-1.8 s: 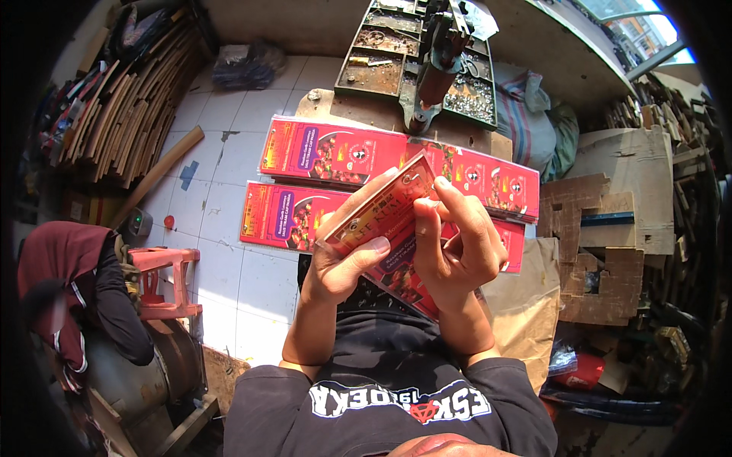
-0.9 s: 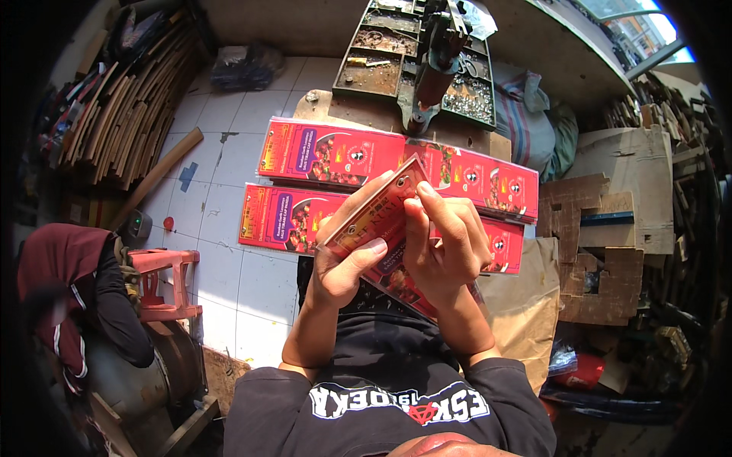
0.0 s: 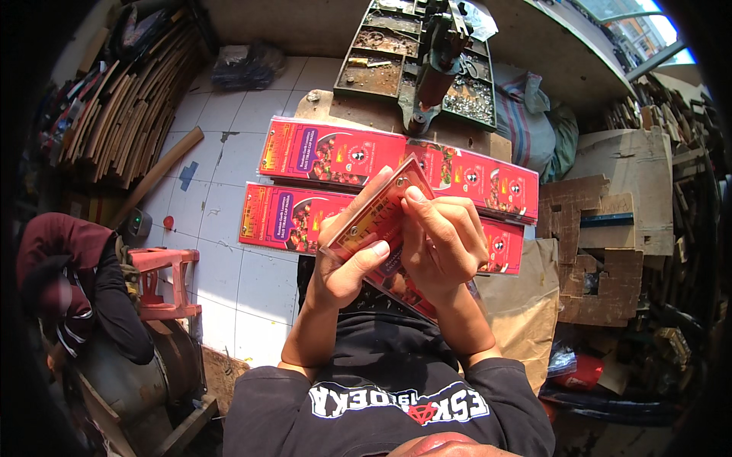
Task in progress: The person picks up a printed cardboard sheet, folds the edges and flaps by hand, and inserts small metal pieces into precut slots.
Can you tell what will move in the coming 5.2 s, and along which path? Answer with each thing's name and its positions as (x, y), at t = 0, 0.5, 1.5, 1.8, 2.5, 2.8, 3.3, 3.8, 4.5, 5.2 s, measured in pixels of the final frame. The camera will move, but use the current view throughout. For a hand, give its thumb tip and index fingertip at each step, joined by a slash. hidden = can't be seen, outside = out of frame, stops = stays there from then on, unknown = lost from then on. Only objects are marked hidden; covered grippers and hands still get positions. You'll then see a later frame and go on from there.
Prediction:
red printed cardboard sheet: (391, 234) (395, 233) (388, 231) (397, 242) (404, 242) (396, 268) (385, 293) (376, 303) (428, 228) (404, 222)
small metal pin: (406, 194) (415, 193) hidden hidden (427, 226) (414, 252) (391, 268) (382, 283) (452, 209) (407, 200)
left hand: (383, 249)/(382, 174) (383, 245)/(386, 181) (384, 250)/(385, 180) (383, 252)/(386, 181) (291, 233)/(372, 164) (387, 236)/(372, 189) (374, 243)/(342, 221) (334, 251)/(305, 237) (376, 216)/(371, 170) (383, 222)/(376, 176)
right hand: (412, 204)/(418, 189) (418, 202)/(426, 187) (414, 211)/(411, 193) (417, 209)/(417, 190) (434, 237)/(432, 208) (428, 258)/(422, 229) (402, 274)/(389, 247) (395, 287)/(384, 260) (457, 215)/(467, 186) (414, 216)/(418, 188)

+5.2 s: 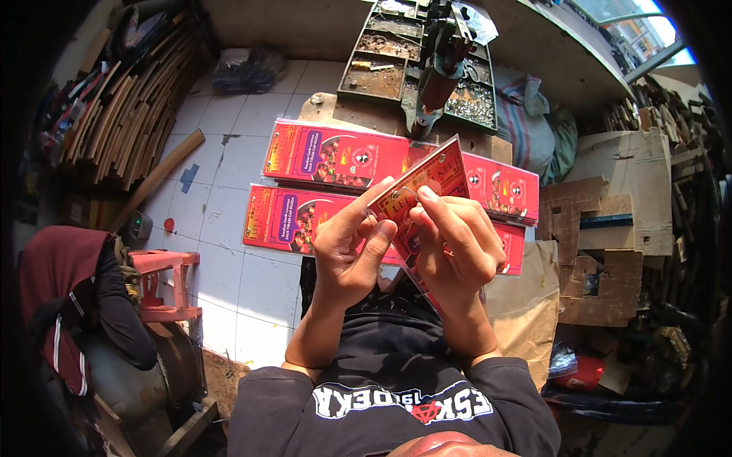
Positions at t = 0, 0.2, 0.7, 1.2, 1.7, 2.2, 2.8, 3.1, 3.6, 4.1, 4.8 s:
red printed cardboard sheet: (412, 223) (411, 222) (410, 224) (432, 198) (426, 198) (431, 194) (425, 229) (433, 231) (428, 232) (412, 238) (395, 250)
small metal pin: (415, 201) (416, 203) (415, 205) (415, 207) (414, 209) (438, 216) (458, 222) (465, 224) (457, 225) (441, 231) (427, 239)
left hand: (391, 224)/(383, 178) (394, 224)/(385, 178) (393, 228)/(385, 183) (397, 234)/(392, 190) (392, 223)/(390, 186) (386, 225)/(391, 194) (369, 205)/(374, 186) (368, 203)/(372, 205) (365, 208)/(370, 177) (364, 212)/(357, 197) (379, 240)/(339, 221)
right hand: (421, 217)/(426, 190) (421, 216)/(428, 191) (420, 224)/(423, 201) (417, 229)/(417, 214) (421, 220)/(430, 206) (416, 222)/(416, 209) (457, 212)/(466, 189) (468, 237)/(473, 212) (463, 232)/(466, 208) (449, 238)/(448, 212) (438, 246)/(436, 222)

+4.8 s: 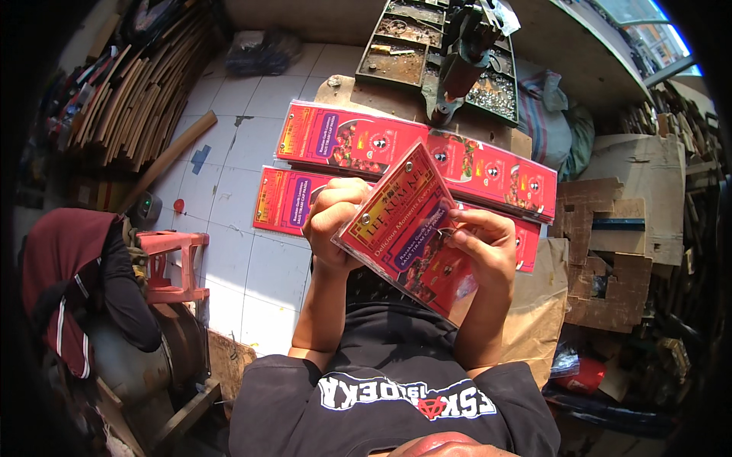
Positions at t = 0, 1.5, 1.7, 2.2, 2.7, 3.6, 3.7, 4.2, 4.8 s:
red printed cardboard sheet: (412, 240) (424, 208) (423, 208) (432, 179) (437, 176) (436, 181) (423, 206) (442, 225) (442, 219)
small metal pin: (444, 231) (430, 181) (427, 182) hidden hidden hidden (439, 190) (470, 221) (467, 200)
left hand: (396, 230)/(355, 208) (412, 210)/(398, 154) (413, 211)/(399, 155) (414, 215)/(399, 159) (413, 218)/(402, 164) (413, 216)/(402, 162) (410, 210)/(402, 161) (394, 207)/(399, 177) (391, 197)/(363, 155)
right hand: (455, 238)/(454, 213) (436, 204)/(444, 180) (438, 204)/(442, 180) (424, 212)/(434, 191) (428, 211)/(433, 192) (427, 215)/(434, 195) (434, 206)/(449, 186) (475, 232)/(479, 205) (473, 212)/(478, 183)

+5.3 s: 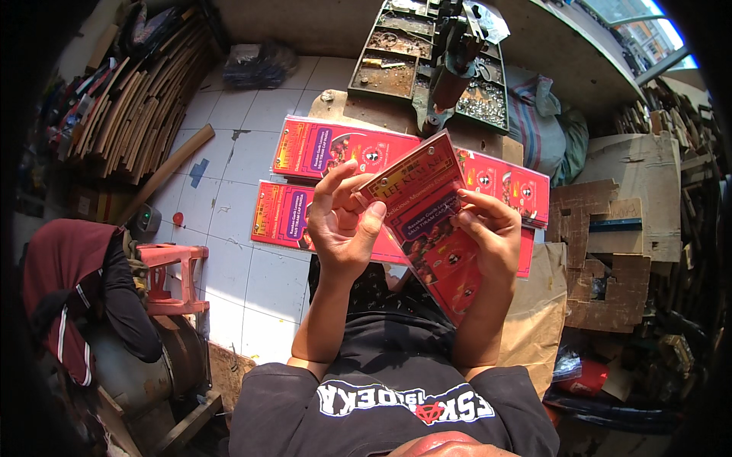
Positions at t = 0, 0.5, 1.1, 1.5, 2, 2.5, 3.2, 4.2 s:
red printed cardboard sheet: (432, 228) (444, 223) (384, 255) (407, 227) (424, 170) (419, 168) stops
red printed cardboard sheet: (293, 215) (293, 215) (293, 215) (293, 215) (293, 215) (293, 215) (408, 238) (422, 224)
left hand: (380, 207)/(350, 162) (341, 192)/(347, 192) (229, 230)/(243, 215) (249, 210)/(249, 194) (279, 170)/(263, 155) (293, 179)/(276, 156) (263, 209)/(252, 201) (264, 211)/(263, 186)
right hand: (461, 217)/(463, 191) (468, 212)/(473, 186) (545, 245)/(557, 233) (562, 248)/(568, 237) (562, 183)/(564, 176) (549, 196)/(553, 191) (531, 243)/(535, 236) (559, 278)/(561, 276)

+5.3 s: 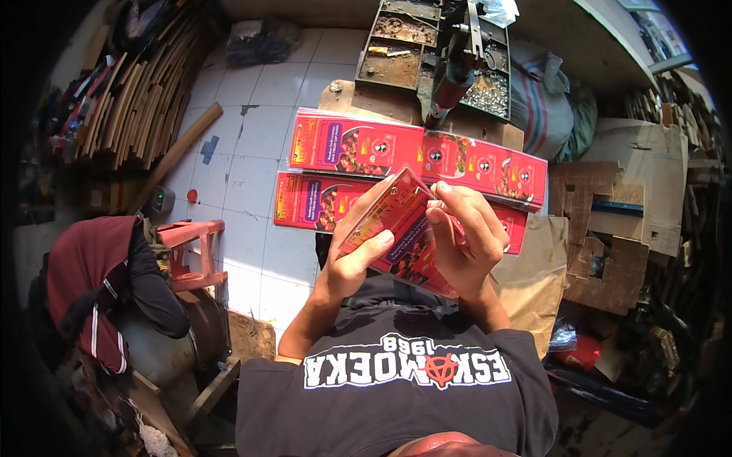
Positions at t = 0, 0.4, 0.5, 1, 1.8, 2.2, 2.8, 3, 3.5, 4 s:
red printed cardboard sheet: (403, 236) (401, 232) (404, 231) (404, 229) (394, 228) (392, 228) (388, 232) (399, 239) (405, 237) (396, 239)
small metal pin: (433, 202) (419, 195) (421, 198) hidden hidden hidden hidden (426, 201) (428, 228) (421, 225)
left hand: (388, 237)/(389, 182) (392, 234)/(391, 177) (396, 233)/(391, 175) (398, 237)/(390, 176) (391, 244)/(389, 185) (390, 241)/(386, 181) (389, 247)/(385, 187) (379, 239)/(377, 185) (364, 227)/(373, 191) (356, 195)/(374, 182)
right hand: (429, 209)/(439, 188) (420, 209)/(429, 190) (422, 208)/(430, 190) (423, 209)/(428, 192) (416, 219)/(418, 201) (417, 209)/(420, 197) (409, 223)/(411, 210) (421, 210)/(429, 190) (434, 235)/(430, 213) (430, 227)/(424, 206)

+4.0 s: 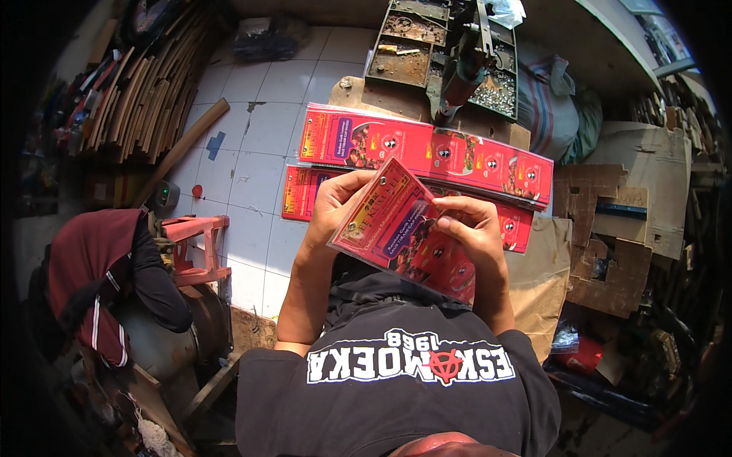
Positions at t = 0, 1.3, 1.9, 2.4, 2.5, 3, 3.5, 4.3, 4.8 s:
red printed cardboard sheet: (406, 232) (396, 270) (415, 228) (407, 226) (410, 227) (402, 226) (404, 229) (396, 224) (390, 229)
small metal pin: (431, 219) (424, 251) (443, 216) (452, 196) (452, 196) hidden hidden hidden (420, 207)
left hand: (369, 186)/(386, 175) (373, 231)/(367, 228) (276, 170)/(280, 151) (388, 224)/(379, 170) (390, 230)/(386, 176) (397, 241)/(391, 180) (402, 248)/(395, 187) (398, 242)/(388, 179) (397, 254)/(385, 187)
right hand: (440, 221)/(435, 200) (433, 256)/(425, 234) (453, 220)/(449, 198) (451, 205)/(459, 184) (450, 204)/(459, 185) (435, 208)/(432, 190) (434, 218)/(425, 199) (424, 214)/(420, 202) (415, 229)/(409, 209)

